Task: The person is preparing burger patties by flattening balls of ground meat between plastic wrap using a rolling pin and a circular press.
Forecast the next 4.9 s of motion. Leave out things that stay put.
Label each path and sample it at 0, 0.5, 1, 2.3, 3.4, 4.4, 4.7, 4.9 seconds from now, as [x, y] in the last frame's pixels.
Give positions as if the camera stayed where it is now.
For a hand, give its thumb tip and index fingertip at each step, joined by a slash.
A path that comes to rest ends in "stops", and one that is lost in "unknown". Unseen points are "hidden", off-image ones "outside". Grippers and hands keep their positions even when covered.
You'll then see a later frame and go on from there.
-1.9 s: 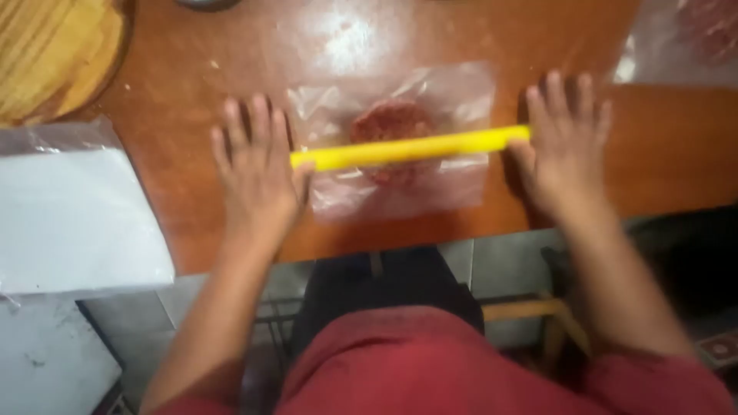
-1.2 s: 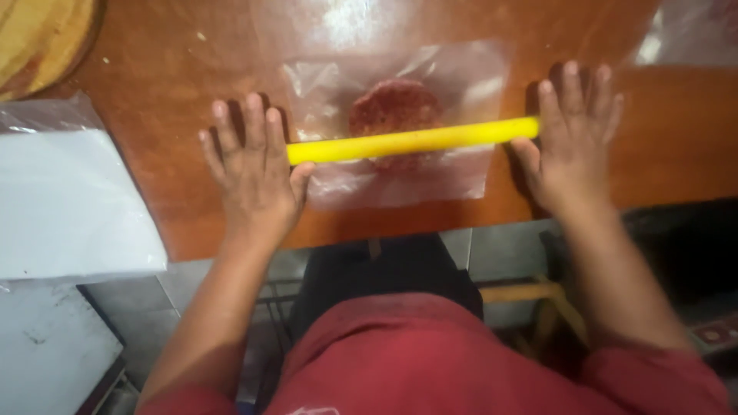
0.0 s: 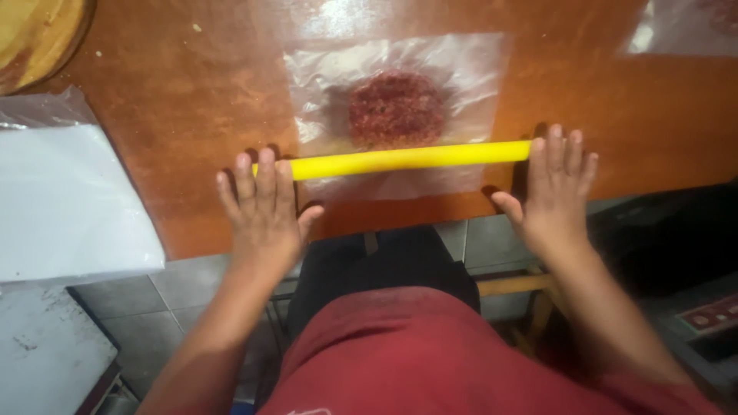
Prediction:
yellow rolling pin: [406, 159] [405, 157] [411, 111] [413, 111] [406, 184] [419, 116] [415, 108] [418, 97]
left hand: [321, 209]/[279, 161] [323, 210]/[282, 161] [314, 110]/[265, 36] [321, 96]/[263, 25] [328, 243]/[296, 193] [332, 101]/[285, 25] [333, 87]/[287, 6] [332, 69]/outside
right hand: [495, 197]/[543, 141] [491, 193]/[537, 135] [509, 92]/[557, 36] [518, 56]/outside [487, 222]/[531, 168] [520, 76]/[569, 1] [510, 82]/[545, 19] [515, 59]/outside

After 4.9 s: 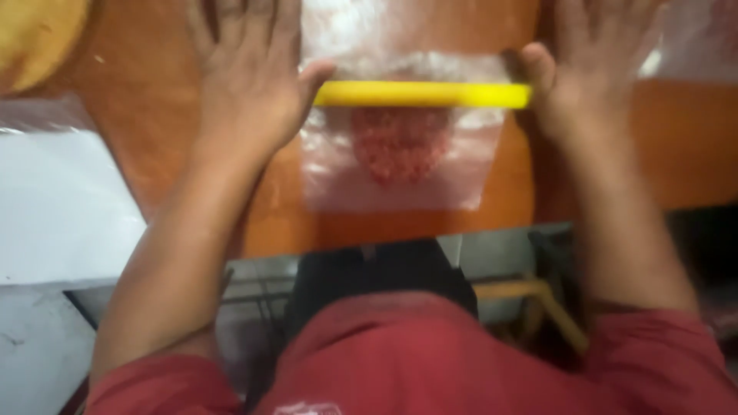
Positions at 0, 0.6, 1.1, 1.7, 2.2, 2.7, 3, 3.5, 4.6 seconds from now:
yellow rolling pin: [420, 93] [401, 148] [402, 178] [413, 139] [425, 102] [417, 121] [402, 186] [572, 77] [421, 153]
left hand: [332, 63]/outside [329, 179]/[282, 85] [345, 127]/[277, 22] [337, 116]/[289, 34] [344, 56]/outside [343, 105]/[300, 34] [317, 225]/[298, 183] [353, 163]/[374, 131] [327, 169]/[299, 116]
right hand: [520, 55]/outside [482, 174]/[531, 102] [484, 179]/[531, 117] [505, 118]/[550, 68] [524, 40]/outside [498, 135]/[539, 76] [477, 229]/[503, 179] [584, 195]/[601, 188] [499, 152]/[484, 129]

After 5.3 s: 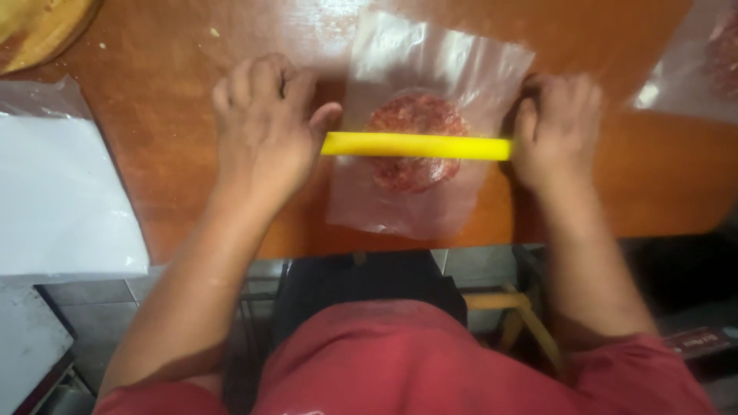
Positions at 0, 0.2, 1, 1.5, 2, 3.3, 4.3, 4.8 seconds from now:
yellow rolling pin: [417, 146] [422, 129] [420, 113] [419, 133] [403, 172] [421, 155] [425, 138] [421, 127]
left hand: [337, 109]/[307, 82] [326, 75]/[300, 52] [332, 53]/[301, 19] [328, 76]/[299, 32] [330, 176]/[295, 108] [336, 145]/[309, 81] [348, 102]/[316, 43] [337, 103]/[323, 68]
right hand: [532, 106]/[534, 91] [559, 77]/[558, 60] [569, 42]/[574, 11] [553, 77]/[557, 65] [507, 157]/[529, 107] [516, 126]/[536, 74] [515, 87]/[533, 48] [537, 87]/[552, 45]

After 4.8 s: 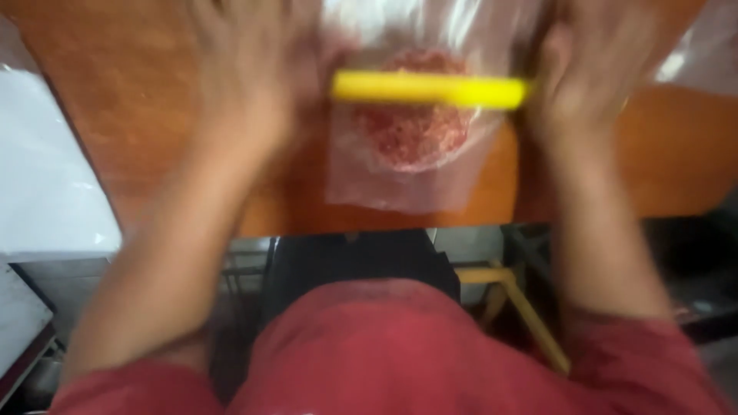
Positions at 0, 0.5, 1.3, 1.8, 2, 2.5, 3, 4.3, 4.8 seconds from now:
yellow rolling pin: [431, 90] [437, 69] [424, 152] [419, 205] [463, 173] [549, 129] [462, 178] [590, 67] [696, 112]
meat patty between plastic sheets: [415, 113] [415, 113] [415, 113] [415, 113] [415, 113] [420, 130] [407, 151] [437, 110] [663, 84]
left hand: [339, 57]/[324, 14] [322, 22]/[305, 31] [339, 166]/[310, 95] [322, 207]/[318, 183] [375, 183]/[390, 175] [440, 182]/[453, 102] [404, 185]/[399, 112] [403, 49]/[371, 14] [736, 100]/[731, 88]
right hand: [562, 46]/outside [568, 26]/outside [489, 166]/[535, 119] [493, 217]/[498, 182] [530, 230]/[533, 211] [555, 224]/[564, 207] [498, 273]/[505, 256] [588, 164]/[609, 161] [634, 131]/[662, 73]

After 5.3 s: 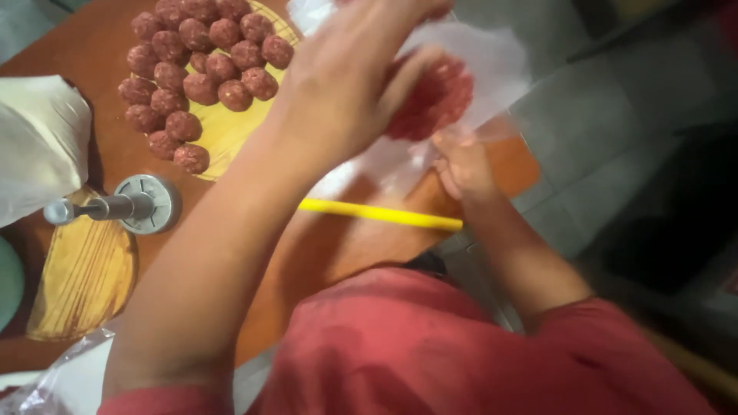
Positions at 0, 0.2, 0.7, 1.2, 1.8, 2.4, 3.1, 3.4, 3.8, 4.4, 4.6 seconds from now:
yellow rolling pin: [360, 212] [360, 212] [360, 212] [347, 221] [367, 193] [364, 194] [372, 189] [376, 190] [375, 189] [363, 170] [363, 170]
clear plastic sheet: hidden hidden hidden hidden hidden hidden hidden outside outside [199, 255] [242, 241]
left hand: [419, 67]/[423, 26] [336, 152]/[335, 120] [226, 336]/[224, 329] [40, 396]/[40, 387] outside [25, 386]/[2, 375] outside outside outside [47, 306]/[47, 285] [110, 255]/[117, 249]
right hand: [435, 140]/[431, 129] [439, 124]/[439, 117] [414, 199]/[417, 195] [389, 263]/[392, 261] [368, 230]/[375, 206] [350, 227]/[358, 194] [354, 229]/[365, 205] [357, 234]/[367, 212] [361, 216]/[378, 215] [224, 265]/[222, 236] [260, 216]/[260, 206]

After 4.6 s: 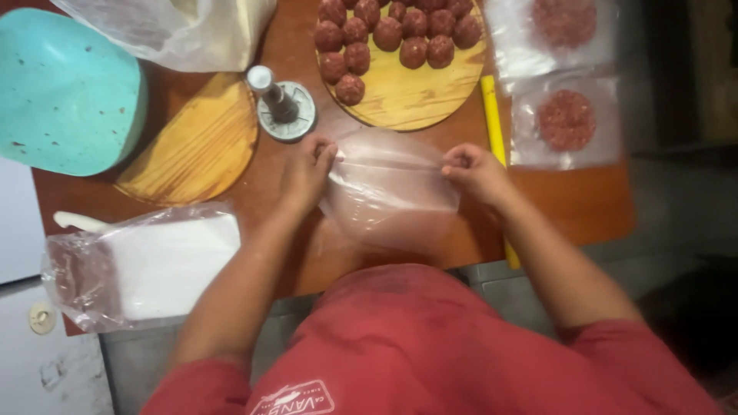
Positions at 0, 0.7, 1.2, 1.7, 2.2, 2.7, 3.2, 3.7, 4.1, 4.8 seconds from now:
clear plastic sheet: [390, 190] [369, 196] [362, 198] [394, 201] stops
ball of ground meat: [349, 89] [339, 106] [361, 112] [389, 203] [385, 212] [392, 209] [390, 207] [386, 209] [386, 211] [405, 192]
clear plastic sheet: hidden hidden hidden hidden hidden hidden hidden hidden [65, 297] [321, 263]
left hand: [334, 149]/[333, 147] [313, 194]/[297, 181] [355, 241]/[357, 220] [355, 247]/[361, 232] [254, 243]/[248, 236] [84, 295]/[75, 275] [118, 277]/[110, 263] [88, 281]/[86, 269] [54, 281]/[51, 274] [303, 293]/[299, 293]
right hand: [442, 171]/[445, 164] [336, 127]/[336, 98] [343, 119]/[353, 99] [379, 213]/[382, 192] [381, 234]/[376, 211] [388, 231]/[391, 203] [386, 230]/[390, 199] [385, 232]/[392, 197] [385, 235]/[394, 202] [361, 297]/[347, 218]

